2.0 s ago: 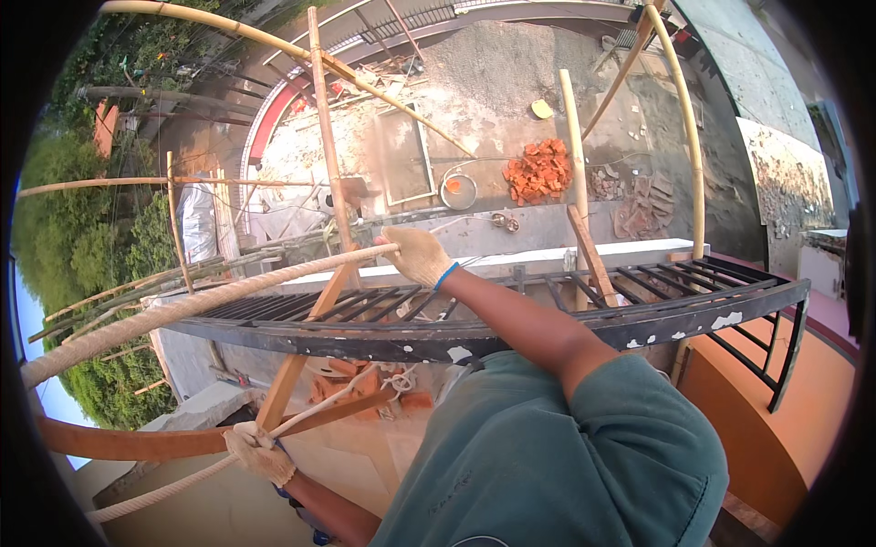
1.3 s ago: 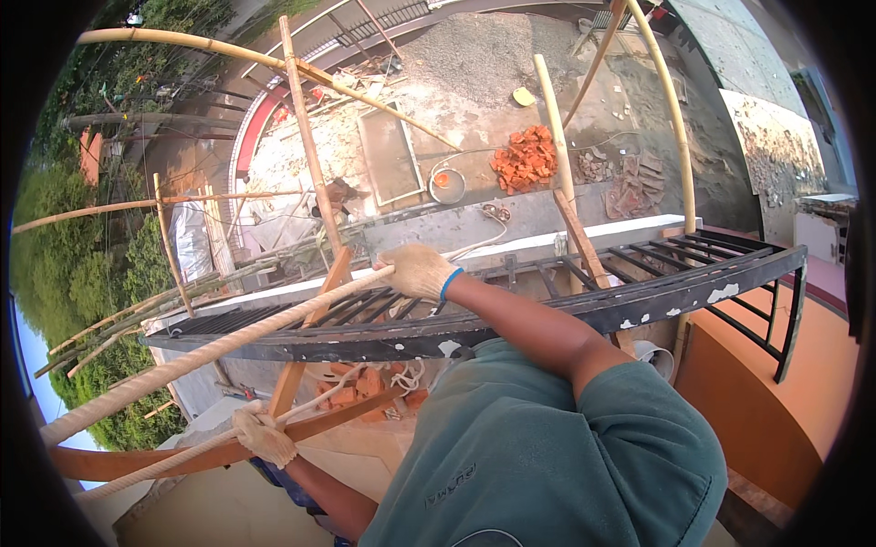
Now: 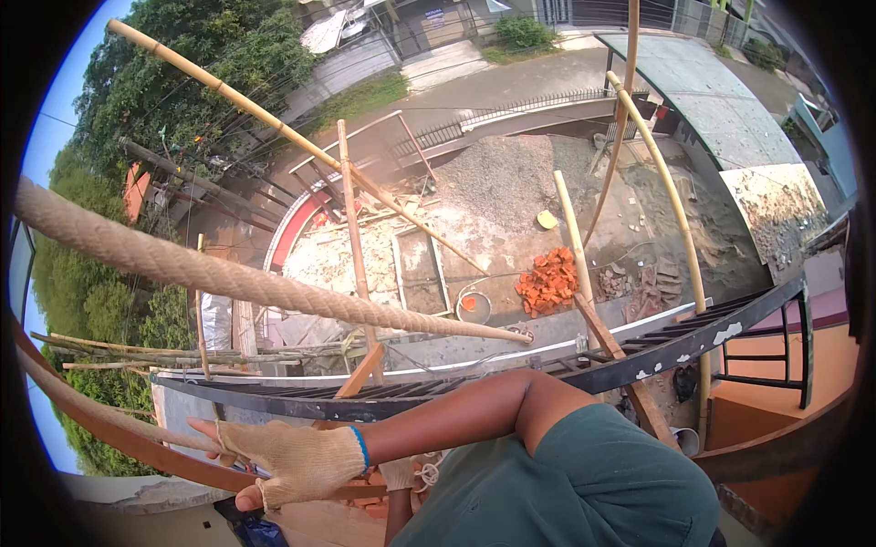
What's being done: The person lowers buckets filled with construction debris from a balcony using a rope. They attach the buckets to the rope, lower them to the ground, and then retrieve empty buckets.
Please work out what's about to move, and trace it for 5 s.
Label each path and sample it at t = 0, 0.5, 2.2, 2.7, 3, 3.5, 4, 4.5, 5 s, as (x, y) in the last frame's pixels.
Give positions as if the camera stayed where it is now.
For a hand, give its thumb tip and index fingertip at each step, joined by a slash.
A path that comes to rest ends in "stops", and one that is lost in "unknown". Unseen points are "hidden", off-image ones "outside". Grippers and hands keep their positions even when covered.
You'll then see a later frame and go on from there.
long beige rope: (274, 290) (278, 299) (345, 351) (182, 388) (255, 480) (314, 479) (216, 464) (390, 388) outside
metal double hook: hidden hidden hidden hidden hidden hidden hidden (510, 358) outside
left hand: (368, 429)/(364, 432) (333, 428)/(336, 417) (432, 425)/(442, 415) (248, 464)/(225, 420) (192, 461)/(142, 410) (198, 444)/(182, 434) (303, 466)/(311, 472) (389, 429)/(375, 425) outside
right hand: (249, 466)/(241, 439) (411, 451)/(406, 447) (428, 525)/(441, 424) (202, 423)/(207, 408) (310, 479)/(305, 446) (416, 311)/(427, 314) (449, 266)/(460, 263) (411, 295)/(409, 275) outside

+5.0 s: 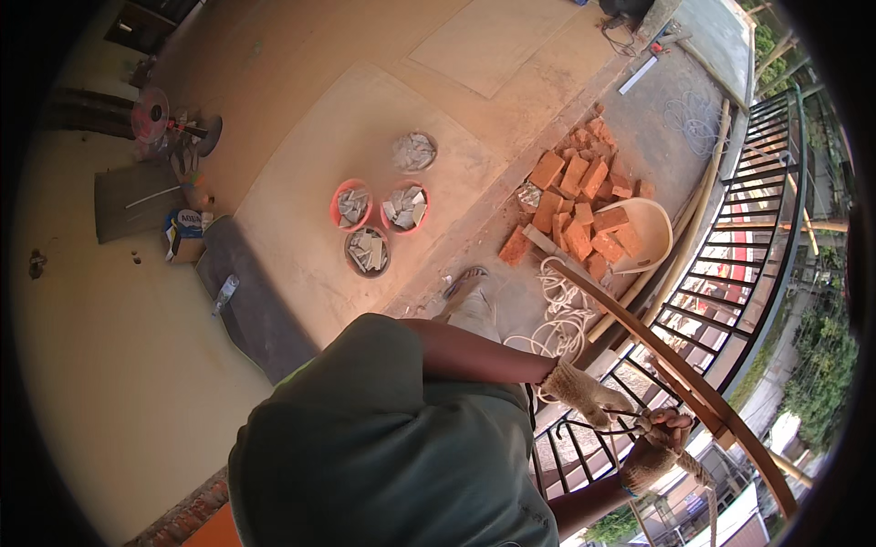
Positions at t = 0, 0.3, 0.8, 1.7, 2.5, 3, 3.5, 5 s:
long beige rope: (564, 321) (595, 345) (499, 226) (489, 177) (434, 211) (438, 186) (438, 182) (621, 401)
metal double hook: (609, 427) (524, 284) (432, 191) (444, 177) (411, 178) (406, 171) (393, 167) hidden
red bucket of rubble: (405, 206) (405, 206) (405, 206) (405, 206) (405, 206) (410, 208) (397, 187) hidden
left hand: (597, 433)/(626, 409) (509, 308)/(518, 301) (364, 270)/(370, 278) (422, 171)/(426, 168) (393, 235)/(388, 232) (415, 196)/(415, 195) (397, 199)/(395, 195) (643, 387)/(641, 390)
right hand: (677, 438)/(666, 432) (532, 285)/(534, 276) (448, 168)/(451, 167) (449, 159)/(454, 162) (422, 180)/(426, 185) (412, 169)/(416, 183) (398, 173)/(401, 185) unknown

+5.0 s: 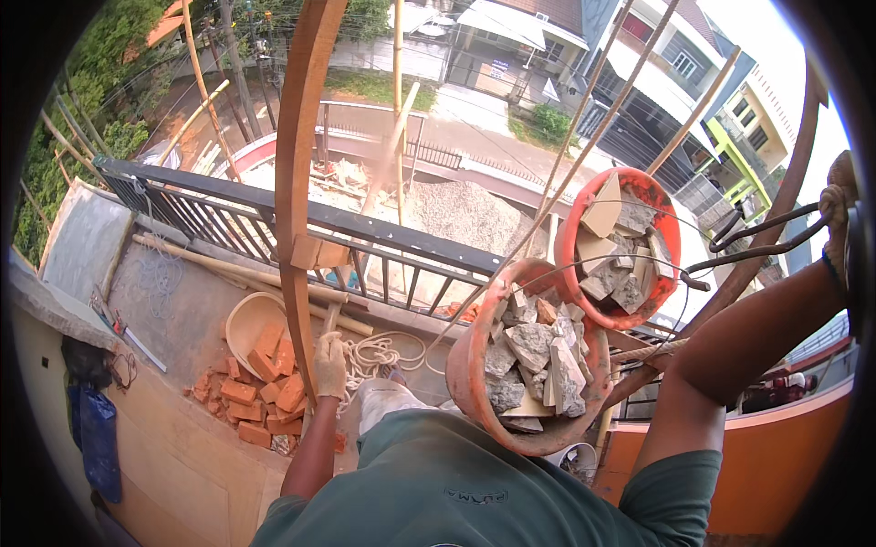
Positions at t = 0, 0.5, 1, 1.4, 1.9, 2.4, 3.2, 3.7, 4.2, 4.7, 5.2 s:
long beige rope: (363, 356) (576, 148) (508, 132) (485, 186) (455, 241) (431, 249) (407, 252) (415, 247) (405, 258) (408, 255) (408, 271)
metal double hook: hidden (734, 222) (666, 151) (583, 174) hidden hidden hidden hidden hidden hidden hidden
brown bucket of rubble: hidden (589, 288) (601, 156) (548, 179) (484, 235) (469, 265) (471, 280) (472, 275) (471, 277) (468, 274) (461, 276)
red bucket of rubble: hidden (659, 271) (637, 196) (601, 163) (509, 229) (471, 263) (454, 276) (451, 269) (451, 273) (453, 274) (453, 281)
left hand: (338, 343)/(343, 339) (550, 211)/(522, 174) (466, 182)/(466, 191) (430, 179)/(432, 187) (410, 184)/(415, 201) (440, 179)/(433, 205) (443, 169)/(441, 181) (417, 168)/(417, 190) (439, 173)/(437, 188) (435, 176)/(427, 190) (442, 185)/(438, 199)

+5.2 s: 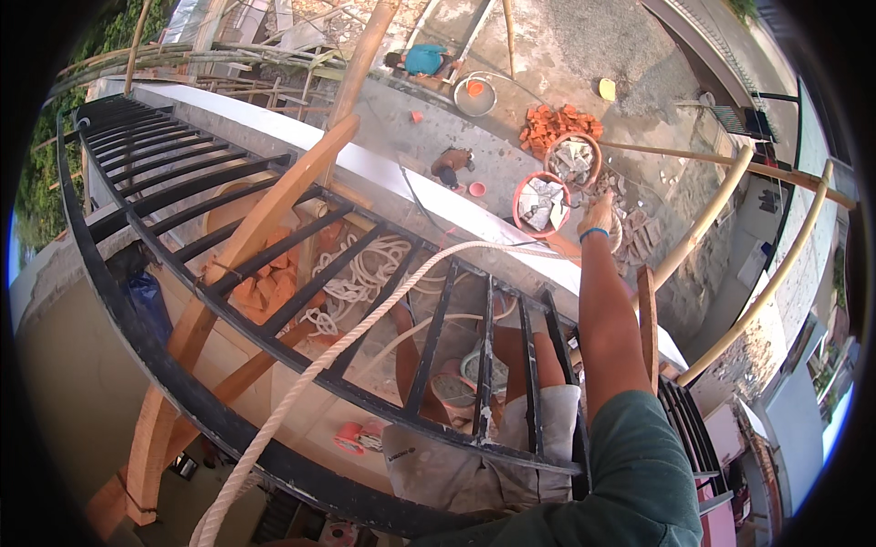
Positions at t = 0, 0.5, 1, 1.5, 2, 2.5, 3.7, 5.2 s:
long beige rope: (353, 334) (372, 358) (498, 388) (534, 405) (503, 382) (494, 358) hidden (88, 454)
brown bucket of rubble: (572, 160) (559, 152) (557, 143) (557, 147) (563, 164) (598, 167) hidden hidden
red bucket of rubble: (541, 204) (541, 204) (545, 198) (545, 201) (548, 215) (576, 212) hidden hidden
right hand: (612, 191)/(592, 195) (605, 184)/(591, 187) (580, 169)/(565, 174) (576, 179)/(560, 181) (578, 198)/(558, 196) (583, 168)/(566, 161) unknown

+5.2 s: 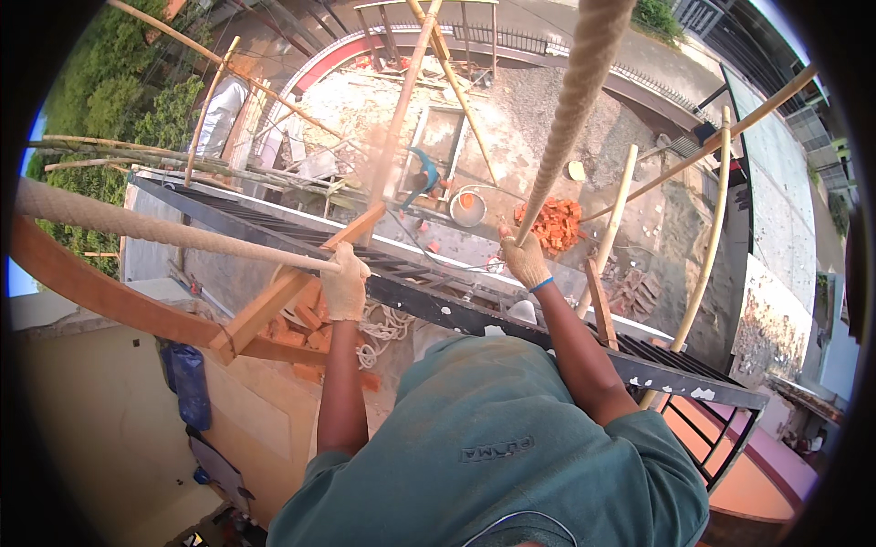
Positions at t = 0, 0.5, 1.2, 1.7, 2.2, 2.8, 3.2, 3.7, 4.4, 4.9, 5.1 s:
long beige rope: (253, 252) (261, 265) (263, 245) (262, 252) (242, 292) (240, 312) (219, 329) (220, 305) (185, 344) (248, 317) (242, 332)
left hand: (346, 244)/(359, 273) (352, 259)/(361, 284) (350, 249)/(364, 278) (341, 254)/(356, 284) (320, 272)/(327, 275) (307, 295)/(321, 282) (306, 318)/(299, 292) (277, 278)/(299, 262) (253, 309)/(282, 289) (355, 299)/(378, 298) (356, 309)/(381, 314)
right hand: (499, 229)/(501, 246) (494, 250)/(498, 268) (504, 250)/(508, 268) (501, 245)/(505, 261) (517, 228)/(523, 247) (536, 200)/(540, 219) (520, 224)/(524, 237) (562, 240)/(563, 244) (573, 237)/(574, 236) (575, 214)/(579, 207) (558, 213)/(564, 212)

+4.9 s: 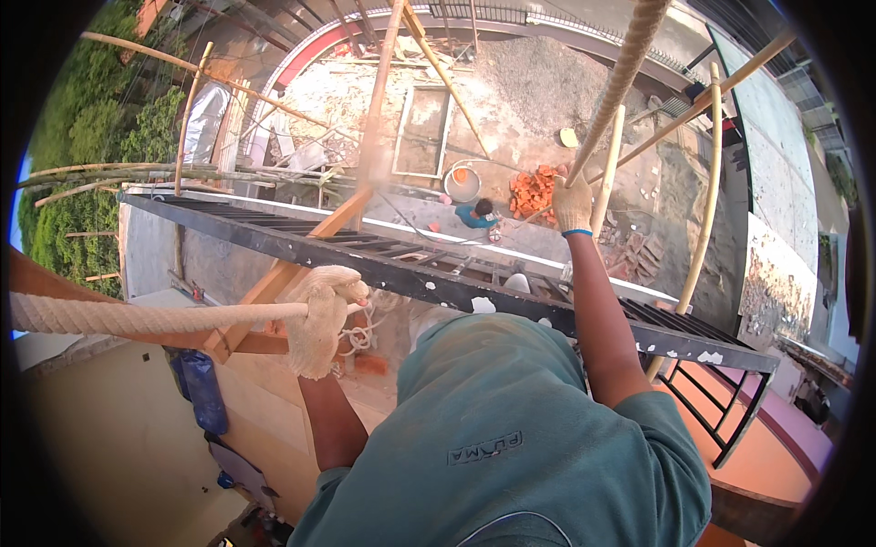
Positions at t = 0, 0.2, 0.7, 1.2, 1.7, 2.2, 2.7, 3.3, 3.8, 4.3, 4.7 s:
long beige rope: (233, 313) (229, 328) (313, 189) (360, 159) (341, 329) (268, 373) (380, 200) (383, 211) (377, 152) (309, 216) (342, 122)
left hand: (326, 282)/(351, 279) (328, 292)/(356, 294) (401, 303)/(401, 296) (359, 285)/(365, 274) (309, 346)/(296, 287) (369, 340)/(374, 311) (347, 317)/(351, 313) (349, 296)/(350, 299) (272, 328)/(283, 263) (285, 316)/(289, 244) (320, 305)/(335, 302)
right hand: (559, 175)/(564, 169) (542, 176)/(548, 174) (251, 394)/(252, 285) (378, 292)/(363, 270) (317, 357)/(334, 338) (274, 401)/(287, 342) (301, 325)/(316, 266) (343, 316)/(355, 276) (336, 323)/(338, 311) (286, 317)/(299, 296) (251, 89)/outside

